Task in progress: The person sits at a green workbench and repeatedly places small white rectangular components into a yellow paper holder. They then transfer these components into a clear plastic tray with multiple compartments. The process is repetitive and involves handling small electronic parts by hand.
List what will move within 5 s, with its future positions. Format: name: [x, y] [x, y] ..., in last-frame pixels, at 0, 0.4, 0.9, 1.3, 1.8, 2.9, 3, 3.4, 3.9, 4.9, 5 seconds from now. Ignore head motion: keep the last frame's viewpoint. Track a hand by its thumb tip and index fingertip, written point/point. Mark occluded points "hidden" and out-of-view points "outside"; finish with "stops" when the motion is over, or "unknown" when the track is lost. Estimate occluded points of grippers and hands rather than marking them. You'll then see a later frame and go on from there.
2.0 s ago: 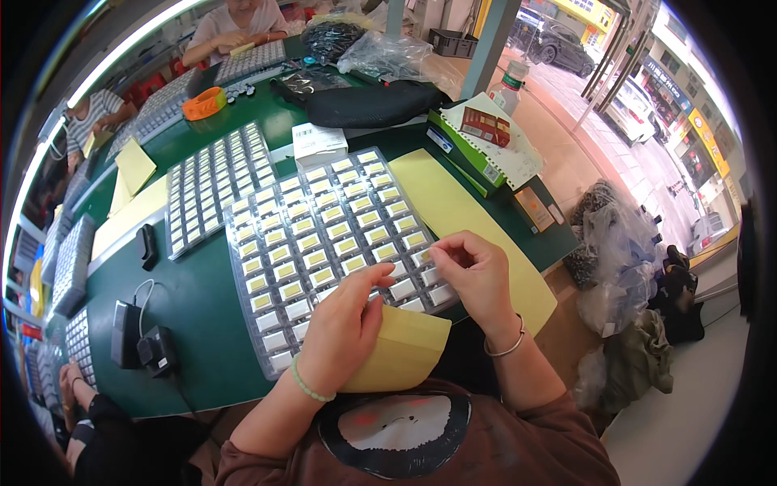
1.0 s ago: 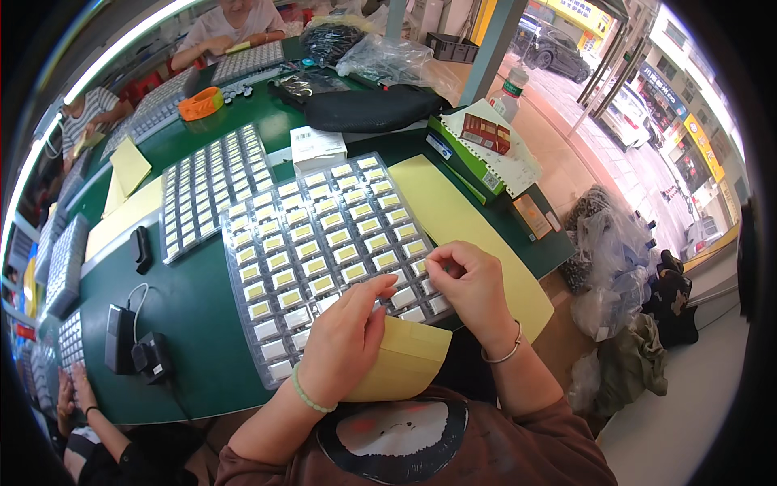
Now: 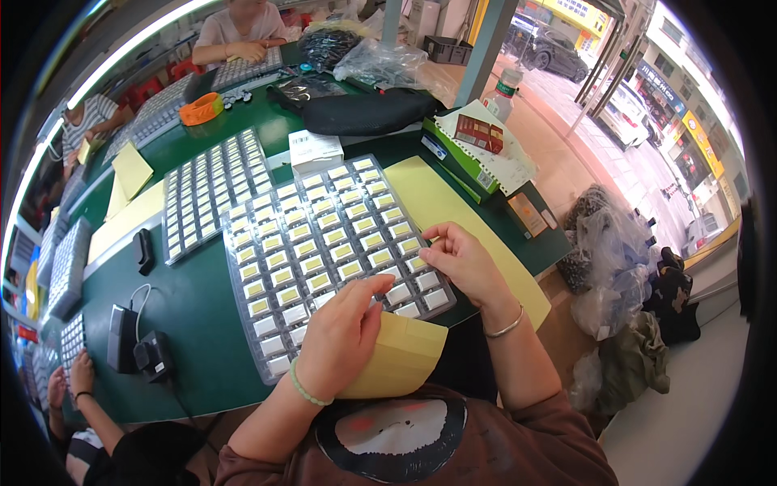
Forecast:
yellow sticker backing sheet: [395, 355] [393, 341] [383, 341] [392, 342] stops
small yellow sticker: hidden hidden [406, 310] [391, 272] stops
small yellow sticker: hidden hidden hidden hidden hidden hidden hidden hidden hidden [435, 301] [420, 285]
left hand: [375, 305]/[388, 278] [362, 299]/[371, 268] [357, 300]/[369, 267] [362, 299]/[369, 264] [365, 303]/[373, 267] [367, 303]/[372, 265] [368, 303]/[376, 265] [370, 305]/[382, 270] [355, 300]/[367, 259] [352, 301]/[363, 259] [348, 308]/[355, 263]
right hand: [421, 249]/[422, 239] [413, 314]/[410, 303] [421, 303]/[425, 298] [403, 271]/[405, 268] [403, 275]/[404, 272] [399, 276]/[401, 275] [398, 277]/[400, 275] [406, 272]/[406, 267] [425, 310]/[414, 299] [437, 289]/[440, 282] [430, 286]/[432, 279]

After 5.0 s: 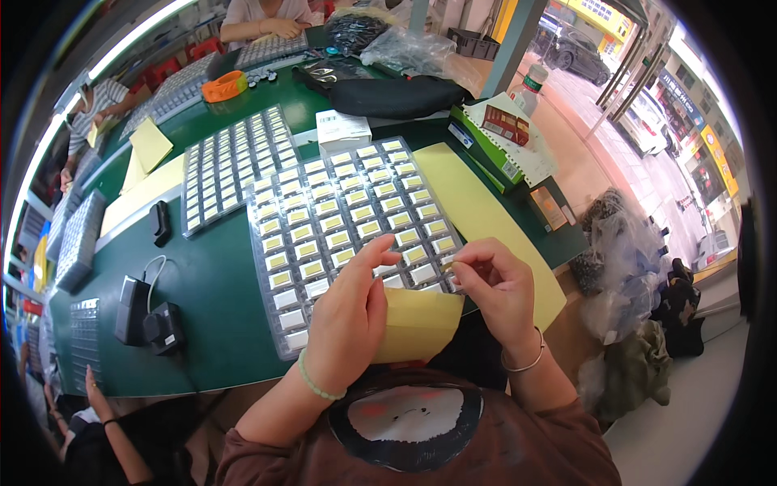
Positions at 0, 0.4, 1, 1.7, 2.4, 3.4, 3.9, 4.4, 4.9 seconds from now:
yellow sticker backing sheet: [414, 324] [380, 344] [380, 345] [380, 344] [383, 335] [376, 327] [354, 344] stops
small yellow sticker: [447, 266] [390, 260] [385, 264] [383, 267] [386, 265] [381, 266] hidden hidden hidden
small yellow sticker: hidden hidden hidden hidden hidden [419, 268] [357, 281] stops
left hand: [373, 285]/[385, 239] [345, 295]/[358, 257] [349, 298]/[366, 265] [353, 301]/[371, 264] [351, 298]/[371, 259] [336, 295]/[352, 256] [323, 302]/[325, 265] [332, 302]/[328, 262] [335, 306]/[332, 266]
right hand: [455, 268]/[457, 262] [404, 263]/[405, 258] [397, 264]/[401, 263] [395, 267]/[398, 266] [404, 263]/[403, 252] [427, 275]/[430, 263] [369, 284]/[368, 277] [369, 278]/[369, 275] [367, 275]/[371, 277]

